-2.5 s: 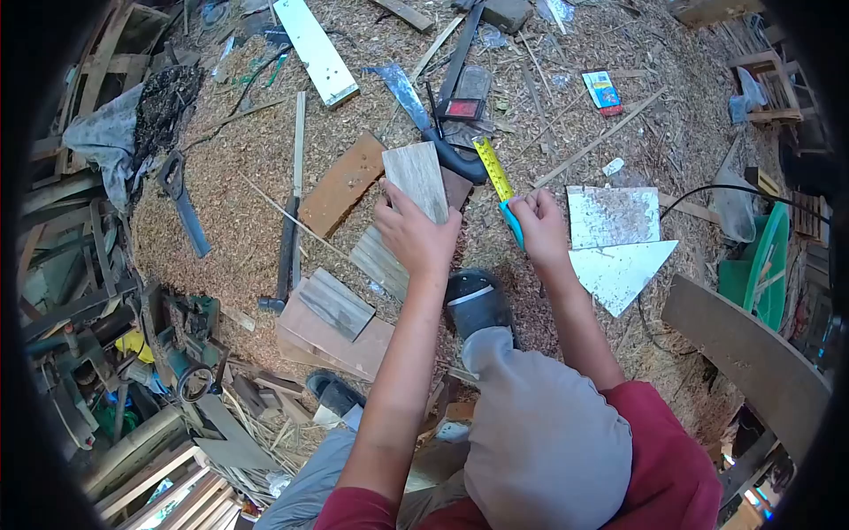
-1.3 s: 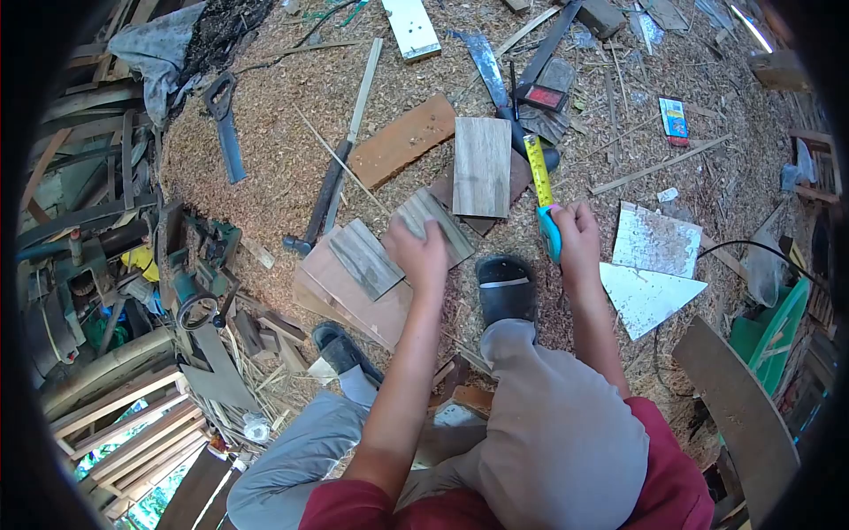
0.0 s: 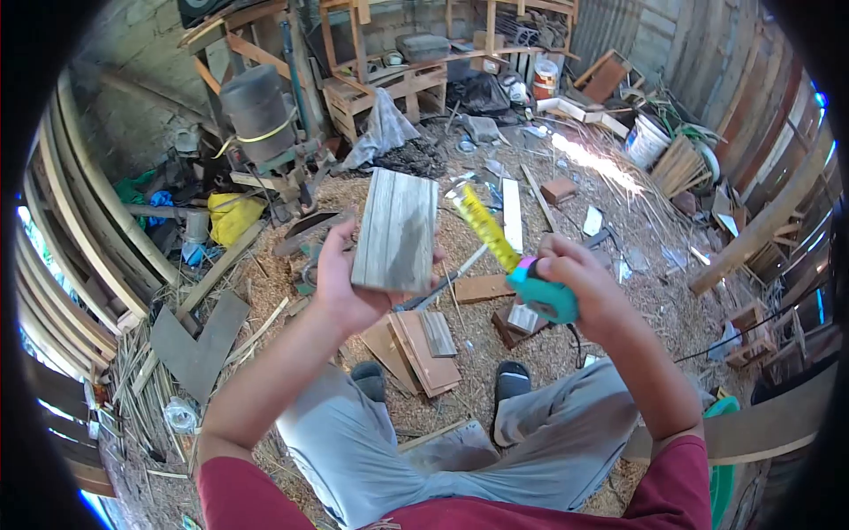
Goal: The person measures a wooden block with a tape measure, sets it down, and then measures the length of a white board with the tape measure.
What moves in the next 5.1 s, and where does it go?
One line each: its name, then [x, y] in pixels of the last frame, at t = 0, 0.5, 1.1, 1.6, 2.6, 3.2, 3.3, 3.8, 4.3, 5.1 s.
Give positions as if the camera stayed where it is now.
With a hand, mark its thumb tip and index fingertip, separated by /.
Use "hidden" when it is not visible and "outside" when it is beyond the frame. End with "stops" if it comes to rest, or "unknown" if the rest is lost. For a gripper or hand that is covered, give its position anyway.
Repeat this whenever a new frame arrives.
teal tape measure with yellow blade: [543, 291] [495, 290] [491, 298] [493, 301] [492, 305] [489, 309] [489, 310] [501, 295] [478, 320] [459, 330]
gray-brown wooden block with dark streak: [395, 232] [364, 254] [412, 258] [423, 263] [428, 269] [425, 272] [425, 272] [397, 278] [389, 284] [398, 284]
left hand: [361, 217]/[419, 212] [354, 276]/[387, 252] [385, 307]/[406, 259] [391, 308]/[409, 262] [389, 310]/[412, 266] [387, 309]/[412, 268] [388, 306]/[413, 268] [398, 305]/[407, 279] [357, 271]/[400, 265] [342, 265]/[412, 255]
right hand: [539, 260]/[544, 270] [488, 274]/[496, 274] [480, 282]/[486, 285] [480, 286]/[493, 290] [477, 293]/[493, 295] [473, 294]/[491, 300] [474, 294]/[490, 301] [501, 263]/[481, 273] [476, 286]/[457, 299] [456, 295]/[455, 311]

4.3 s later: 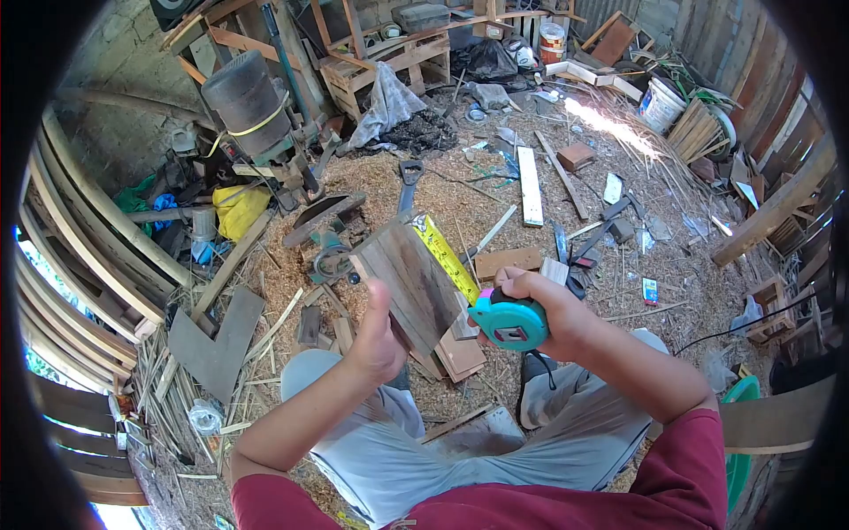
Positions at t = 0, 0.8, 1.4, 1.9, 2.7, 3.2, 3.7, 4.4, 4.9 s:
teal tape measure with yellow blade: [508, 321] [488, 333] [487, 339] [522, 318] [507, 338] [507, 338] [507, 341] [507, 345] [535, 292]
gray-brown wooden block with dark streak: [406, 286] [416, 286] [420, 289] [400, 300] [434, 305] stops
left hand: [368, 275]/[416, 258] [350, 271]/[430, 247] [411, 276]/[440, 263] [367, 269]/[417, 274] [402, 296]/[424, 287] [419, 316]/[424, 288] [420, 321]/[427, 293] [421, 322]/[428, 295] [425, 314]/[432, 303]
right hand: [506, 283]/[484, 296] [483, 294]/[481, 310] [472, 304]/[486, 316] [505, 291]/[529, 298] [487, 319]/[507, 322] [488, 316]/[507, 319] [486, 320]/[507, 325] [483, 325]/[509, 328] [522, 260]/[520, 271]

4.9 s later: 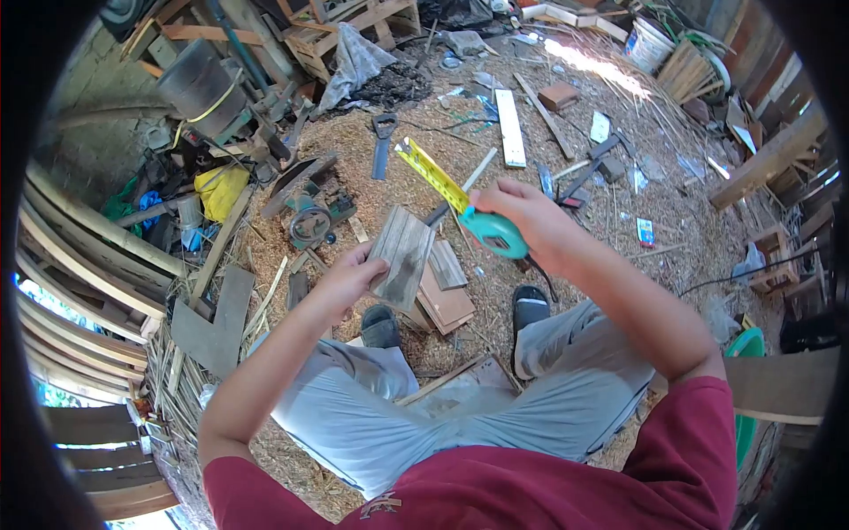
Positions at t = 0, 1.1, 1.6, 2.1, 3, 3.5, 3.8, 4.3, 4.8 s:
teal tape measure with yellow blade: [492, 232] [522, 273] [519, 273] [518, 258] [491, 223] [480, 234] [470, 242] [473, 240] [472, 250]
gray-brown wooden block with dark streak: [401, 257] [442, 263] [447, 260] [439, 244] [379, 175] [367, 162] [379, 169] [395, 181] [407, 191]
left hand: [387, 265]/[396, 253] [450, 282]/[436, 276] [456, 269]/[448, 266] [430, 251]/[435, 248] [342, 201]/[348, 200] [337, 210]/[302, 183] [351, 215]/[327, 188] [360, 217]/[357, 191] [361, 215]/[365, 194]
right hand: [473, 197]/[475, 209] [508, 252]/[519, 260] [503, 254]/[513, 264] [502, 236]/[510, 247] [475, 193]/[493, 205] [471, 212]/[496, 214] [460, 226]/[489, 223] [462, 225]/[492, 223] [458, 227]/[487, 234]

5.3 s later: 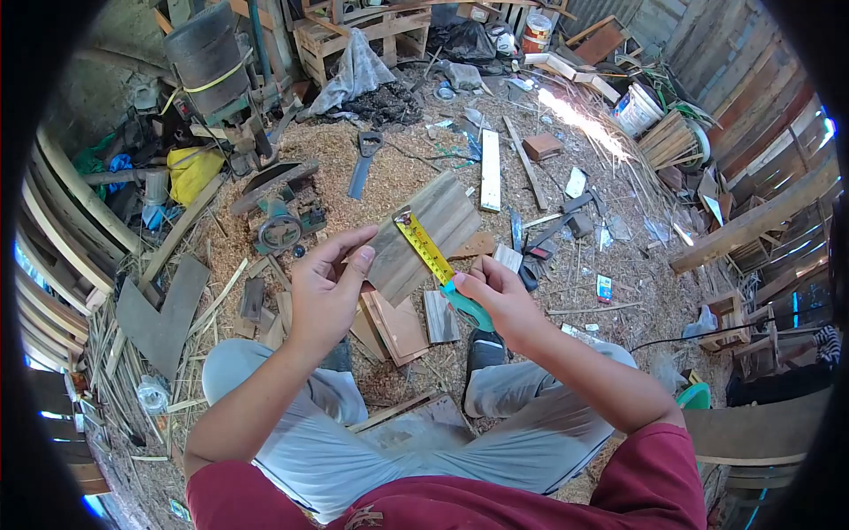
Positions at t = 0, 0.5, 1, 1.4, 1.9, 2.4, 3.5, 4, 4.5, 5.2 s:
teal tape measure with yellow blade: [466, 302] [462, 304] [466, 306] [466, 307] [459, 315] [453, 319] [457, 355] [462, 353] [462, 350] [435, 380]
gray-brown wooden block with dark streak: [418, 237] [413, 239] [397, 262] [328, 234] [353, 272] [354, 269] [230, 233] [240, 233] [276, 221] [305, 215]
left hand: [369, 251]/[375, 231] [366, 251]/[372, 232] [373, 276]/[375, 265] [320, 253]/[333, 248] [340, 245]/[367, 269] [343, 245]/[362, 274] [219, 227]/[245, 234] [233, 233]/[259, 234] [238, 217]/[256, 209] [249, 190]/[310, 171]
right hand: [456, 275]/[480, 288] [452, 277]/[476, 290] [456, 280]/[480, 288] [454, 284]/[480, 292] [443, 308]/[472, 308] [443, 318]/[466, 313] [448, 352]/[437, 348] [446, 345]/[440, 346] [459, 332]/[441, 334] [432, 360]/[412, 360]

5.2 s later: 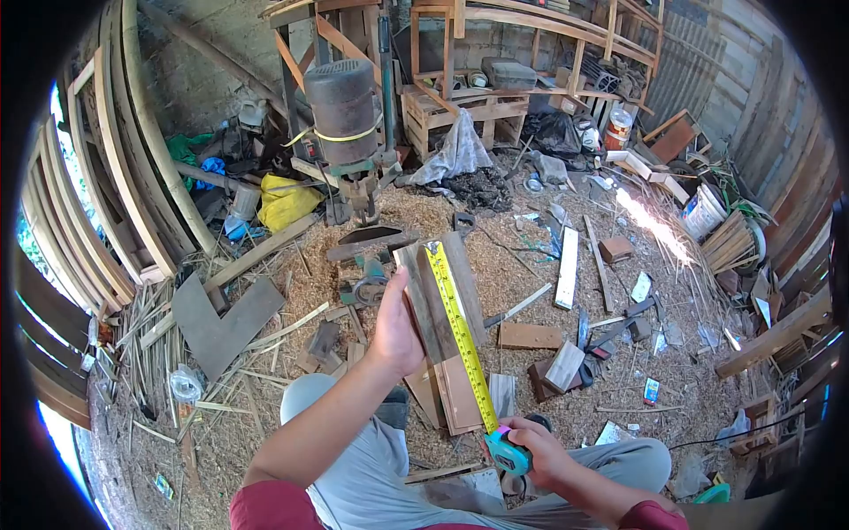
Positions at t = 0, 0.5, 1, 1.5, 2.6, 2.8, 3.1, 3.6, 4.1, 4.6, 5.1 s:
teal tape measure with yellow blade: [507, 450] [507, 449] [502, 454] [497, 456] [496, 460] [496, 459] [495, 460] [494, 462] stops
gray-brown wooden block with dark streak: [440, 297] [464, 312] [468, 328] [465, 328] [477, 332] [477, 333] [477, 335] [484, 337] [499, 340] [507, 341] [522, 347]
left hand: [398, 264]/[448, 259] [398, 270]/[443, 265] [403, 277]/[450, 271] [391, 276]/[450, 272] [399, 280]/[449, 275] [399, 281]/[449, 275] [398, 281]/[450, 278] [400, 283]/[452, 280] [408, 285]/[457, 284] [410, 286]/[459, 285] [411, 294]/[459, 295]
right hand: [509, 433]/[490, 431] [507, 435]/[490, 431] [503, 441]/[487, 434] [496, 443]/[481, 437] [495, 445]/[479, 440] [496, 445]/[480, 441] [495, 446]/[480, 440] [493, 448]/[478, 445] [492, 454]/[478, 448] [492, 452]/[478, 449] [496, 452]/[483, 452]

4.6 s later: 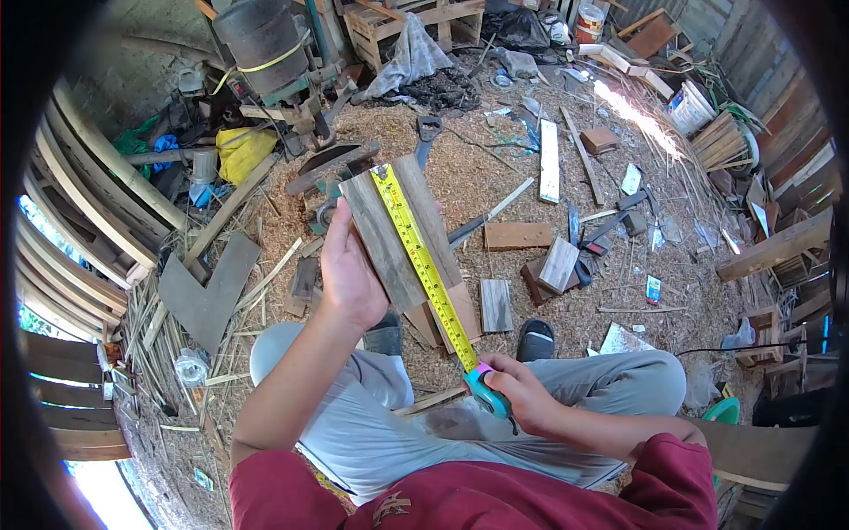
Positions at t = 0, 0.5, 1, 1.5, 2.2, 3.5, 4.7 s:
teal tape measure with yellow blade: [487, 391] [493, 391] [514, 377] [527, 375] [552, 378] [565, 360] [497, 363]
gray-brown wooden block with dark streak: [401, 233] [406, 242] [430, 274] [433, 309] [458, 320] stops
gray striped wooden block: [496, 305] [496, 305] [496, 305] [496, 305] [496, 305] [496, 283] [396, 138]
left hand: [344, 195]/[406, 182] [350, 204]/[412, 195] [405, 243]/[436, 242] [435, 300]/[430, 284] [464, 311]/[460, 296] [481, 284]/[481, 285] [344, 117]/[429, 109]
right hand: [483, 375]/[468, 373] [489, 375]/[475, 375] [516, 354]/[502, 357] [533, 350]/[520, 358] [561, 354]/[546, 361] [576, 336]/[557, 341] [499, 341]/[476, 331]

